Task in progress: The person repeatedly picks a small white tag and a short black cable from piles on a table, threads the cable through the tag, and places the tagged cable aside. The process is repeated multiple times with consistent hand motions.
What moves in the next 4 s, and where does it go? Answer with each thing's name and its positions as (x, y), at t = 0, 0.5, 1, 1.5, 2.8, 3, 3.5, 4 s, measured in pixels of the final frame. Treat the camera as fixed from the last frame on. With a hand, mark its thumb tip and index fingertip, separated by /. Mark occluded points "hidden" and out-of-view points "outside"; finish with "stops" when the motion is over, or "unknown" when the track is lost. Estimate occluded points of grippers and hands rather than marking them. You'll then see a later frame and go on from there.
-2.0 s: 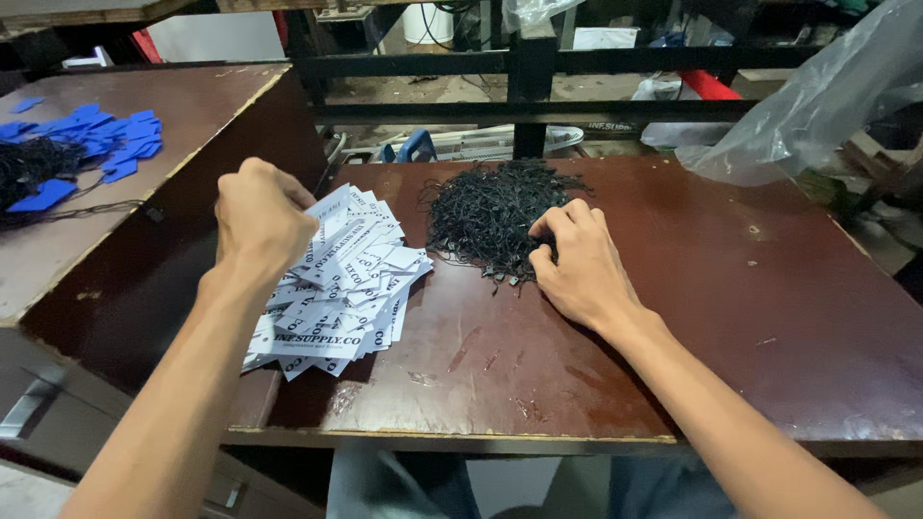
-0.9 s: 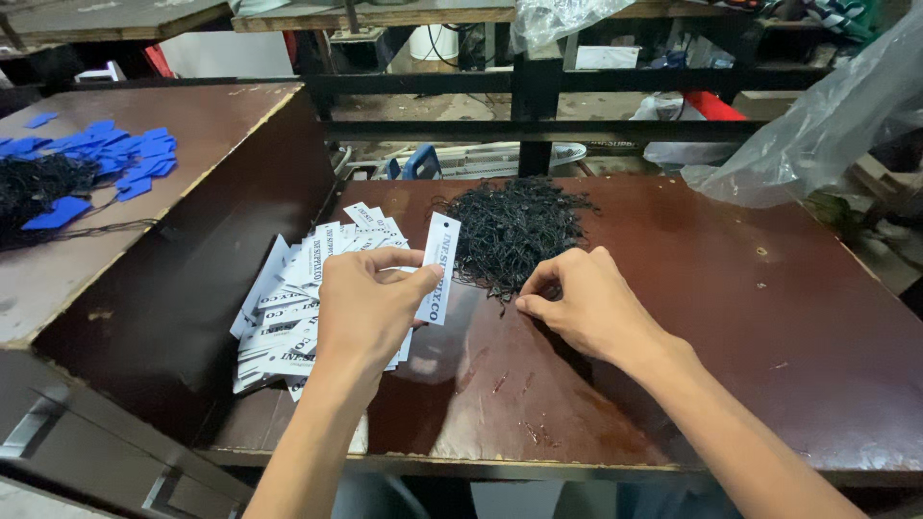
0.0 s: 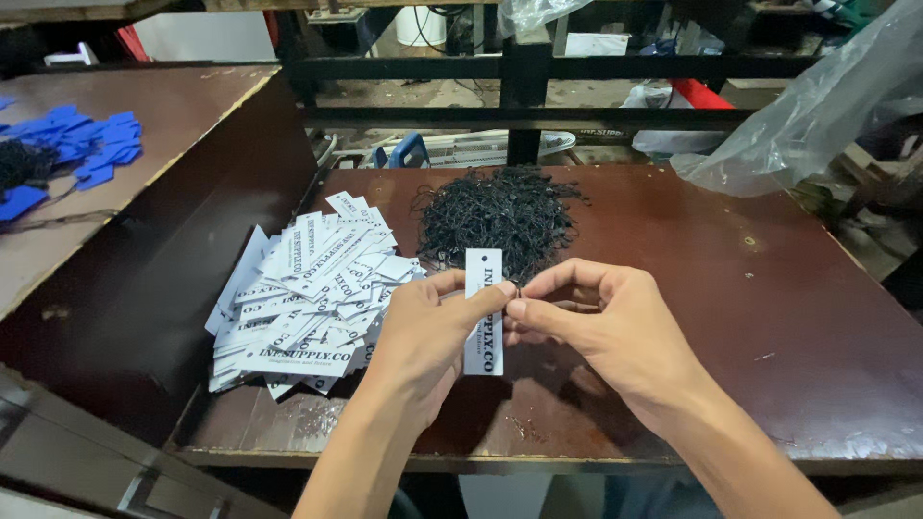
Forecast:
white printed tag: (483, 311) (459, 313) (470, 330) (469, 339) (486, 336) (484, 337) (487, 345) (485, 345)
short black cable: (518, 294) (521, 297) (525, 289) (574, 278) (517, 300) stops
left hand: (515, 291)/(508, 288) (519, 306)/(507, 288) (521, 334)/(515, 317) (514, 355)/(495, 344) (494, 297)/(490, 268) (493, 297)/(496, 274) (501, 295)/(505, 283) (496, 300)/(498, 291)
right hand: (503, 312)/(513, 296) (524, 286)/(511, 317) (541, 226)/(530, 230) (615, 188)/(609, 192) (511, 297)/(510, 286) (508, 298)/(508, 288) (517, 298)/(508, 290) (515, 302)/(506, 297)

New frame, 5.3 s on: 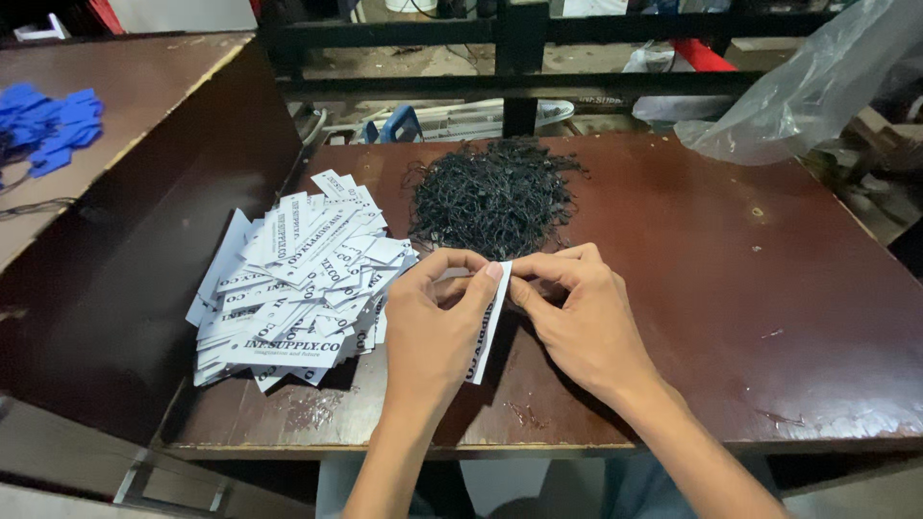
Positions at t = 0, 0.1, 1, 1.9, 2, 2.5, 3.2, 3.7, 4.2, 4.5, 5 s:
white printed tag: (487, 323) (489, 321) (493, 336) (517, 330) (519, 327) (518, 328) (518, 318) (501, 271) stops
left hand: (495, 266)/(492, 271) (500, 263)/(497, 268) (505, 280)/(500, 270) (499, 275)/(493, 269) (499, 276)/(492, 271) (495, 280)/(491, 271) (487, 282)/(485, 275) (454, 272)/(451, 263) (450, 271)/(447, 264) (446, 281)/(435, 265) (445, 277)/(443, 253)
right hand: (504, 281)/(499, 278) (506, 281)/(501, 278) (512, 284)/(499, 286) (507, 279)/(499, 275) (507, 276)/(499, 273) (512, 273)/(492, 283) (519, 260)/(499, 262) (517, 279)/(522, 267) (529, 274)/(530, 259) stops

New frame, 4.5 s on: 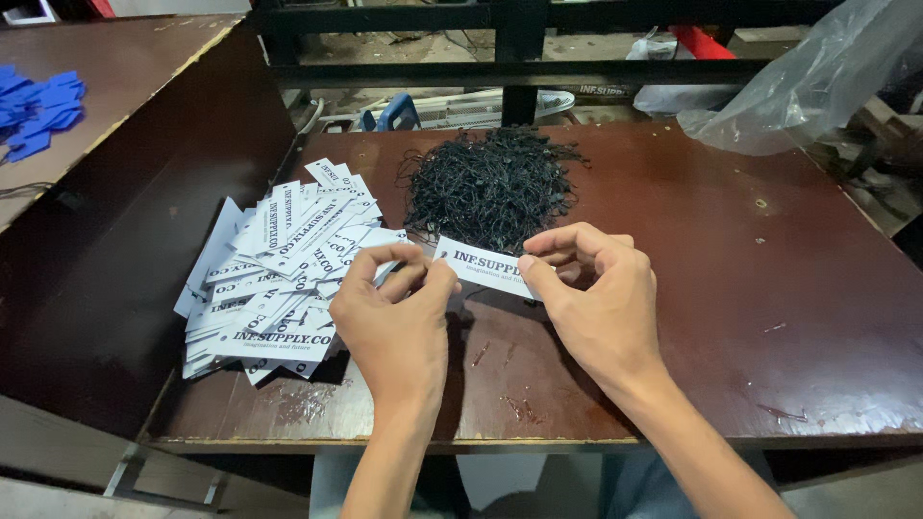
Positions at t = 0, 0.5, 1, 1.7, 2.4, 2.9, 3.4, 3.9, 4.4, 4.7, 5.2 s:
white printed tag: (490, 270) (496, 267) (484, 249) (500, 248) (532, 232) (571, 211) (580, 194) (677, 173) (906, 234) (837, 248) (807, 245)
short black cable: (441, 259) (445, 257) (426, 229) (466, 274) (403, 225) (396, 210) (508, 198) (672, 220) (747, 230) (728, 235) (722, 238)
left hand: (441, 272)/(430, 255) (440, 268)/(438, 244) (421, 235)/(425, 217) (421, 243)/(419, 223) (325, 250)/(330, 220) (268, 246)/(281, 233) (361, 277)/(378, 276) (463, 308)/(474, 289) (459, 309)/(475, 315) (457, 313)/(473, 323) (455, 312)/(471, 326)
right hand: (528, 266)/(528, 250) (528, 264)/(529, 248) (524, 269)/(520, 249) (543, 261)/(529, 268) (576, 248)/(565, 255) (612, 236)/(596, 249) (623, 220)/(612, 223) (716, 208)/(707, 206) outside/(915, 294) (874, 274)/(877, 294) (837, 269)/(846, 293)

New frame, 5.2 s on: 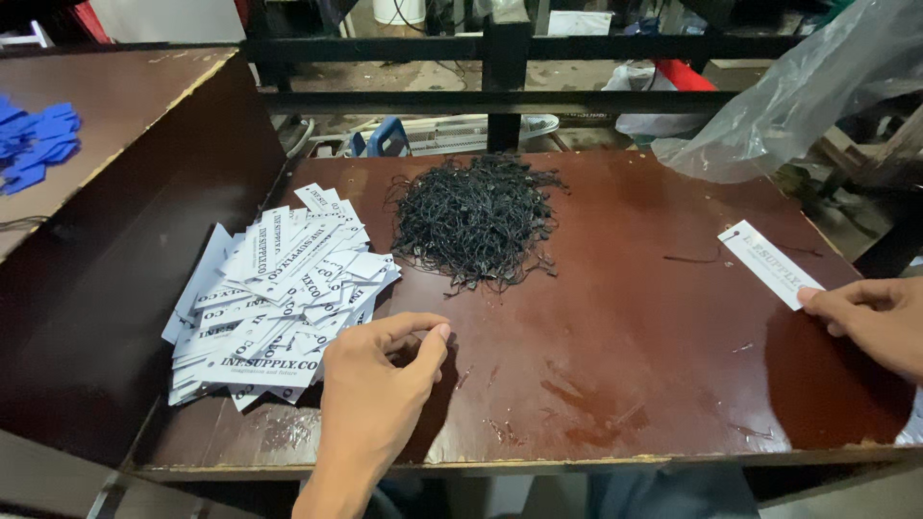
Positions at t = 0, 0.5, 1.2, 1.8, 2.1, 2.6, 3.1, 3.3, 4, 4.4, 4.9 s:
white printed tag: (773, 267) (769, 274) (759, 280) (788, 275) (796, 270) (805, 274) stops
short black cable: (697, 259) (697, 263) (694, 269) (715, 252) stops
short black cable: hidden hidden hidden hidden hidden (546, 268) (539, 267) (543, 269) (531, 274) (498, 293) (513, 310)
left hand: (439, 335)/(454, 348) (448, 346)/(454, 323) (457, 336)/(451, 341) (457, 336)/(451, 342) (457, 335)/(454, 336) (453, 334)/(453, 328) (456, 333)/(451, 322) (456, 334)/(457, 318) (453, 327)/(458, 332) (490, 279)/(514, 313) (512, 313)/(511, 305)
right hand: (802, 289)/(812, 312) (795, 299)/(807, 327) (784, 306)/(802, 339) (797, 289)/(799, 282) (818, 288)/(809, 282) (620, 282)/(616, 277) (548, 269)/(546, 267) (554, 270)/(549, 273) (539, 270)/(531, 273) (504, 291)/(509, 276) (497, 328)/(509, 297)

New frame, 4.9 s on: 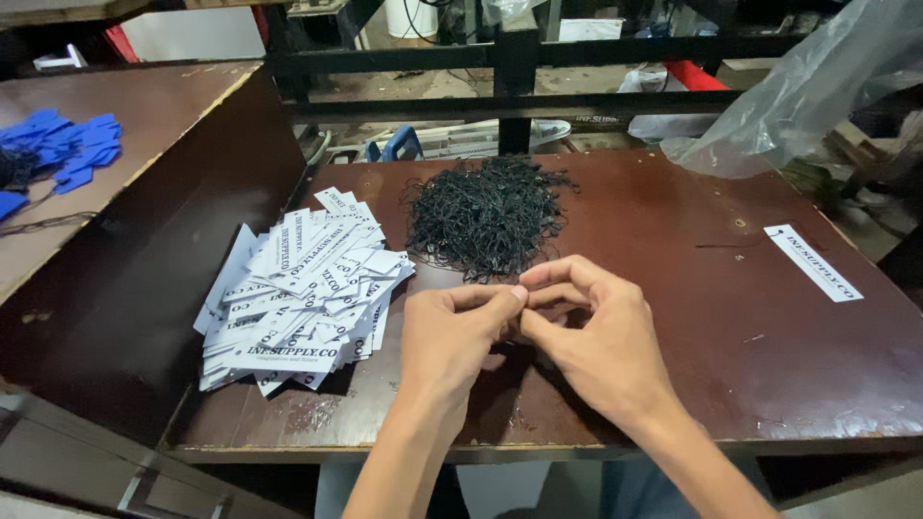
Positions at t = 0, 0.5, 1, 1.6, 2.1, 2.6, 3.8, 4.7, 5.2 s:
white printed tag: (293, 242) (293, 242) (293, 242) (293, 242) (293, 242) (293, 242) (293, 242) (309, 224) (305, 224)
short black cable: (522, 300) (533, 287) (534, 293) (509, 303) (511, 320) (495, 347) (512, 336) stops
left hand: (521, 303)/(521, 296) (535, 298)/(532, 288) (490, 329)/(505, 324) (470, 360)/(469, 376) (373, 282)/(381, 278) (287, 280)/(292, 273) (314, 288)/(285, 283) (314, 248)/(314, 234) (275, 233)/(293, 219)
right hand: (507, 317)/(518, 288) (526, 276)/(505, 302) (550, 235)/(536, 239) (517, 177)/(511, 182) (512, 267)/(505, 259) (486, 324)/(483, 320) (495, 289)/(499, 304) (500, 283)/(505, 298) (508, 281)/(514, 294)

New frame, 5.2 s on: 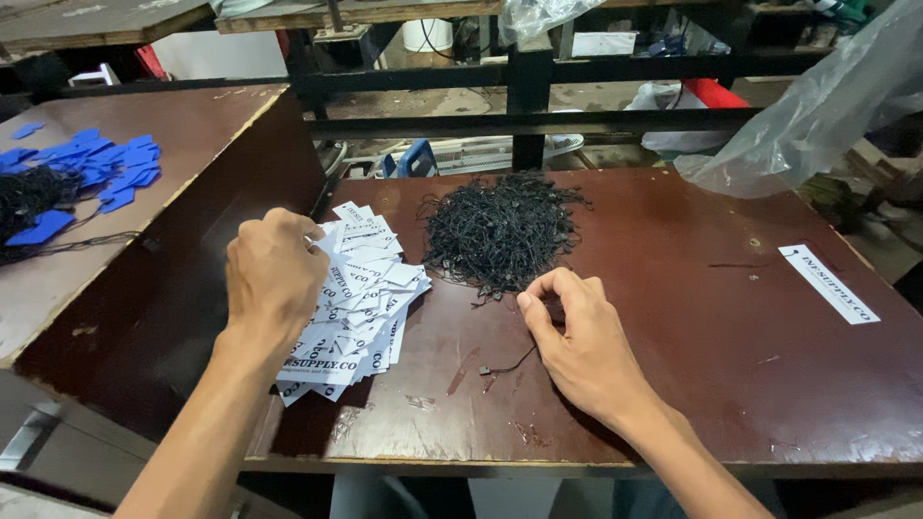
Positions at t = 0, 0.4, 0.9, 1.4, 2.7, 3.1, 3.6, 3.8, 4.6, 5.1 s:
white printed tag: (326, 241) (332, 236) (495, 270) (499, 335) (505, 346) (498, 343) (509, 341) (507, 341) (514, 344) (502, 346)
short black cable: (528, 350) (530, 348) (529, 336) (535, 307) (524, 300) (528, 307) (529, 307) (528, 307) stops
left hand: (298, 250)/(315, 236) (332, 235)/(327, 234) (501, 266)/(491, 273) (519, 298)/(506, 276) (502, 315)/(514, 287) (509, 305)/(502, 283) (514, 302)/(501, 298) (512, 303)/(507, 299) (514, 304)/(515, 291) (507, 300)/(518, 288)
right hand: (522, 300)/(527, 312) (528, 296)/(534, 307) (535, 295)/(545, 303) (536, 303)/(545, 289) (529, 308)/(531, 292) (526, 312)/(529, 274) stops

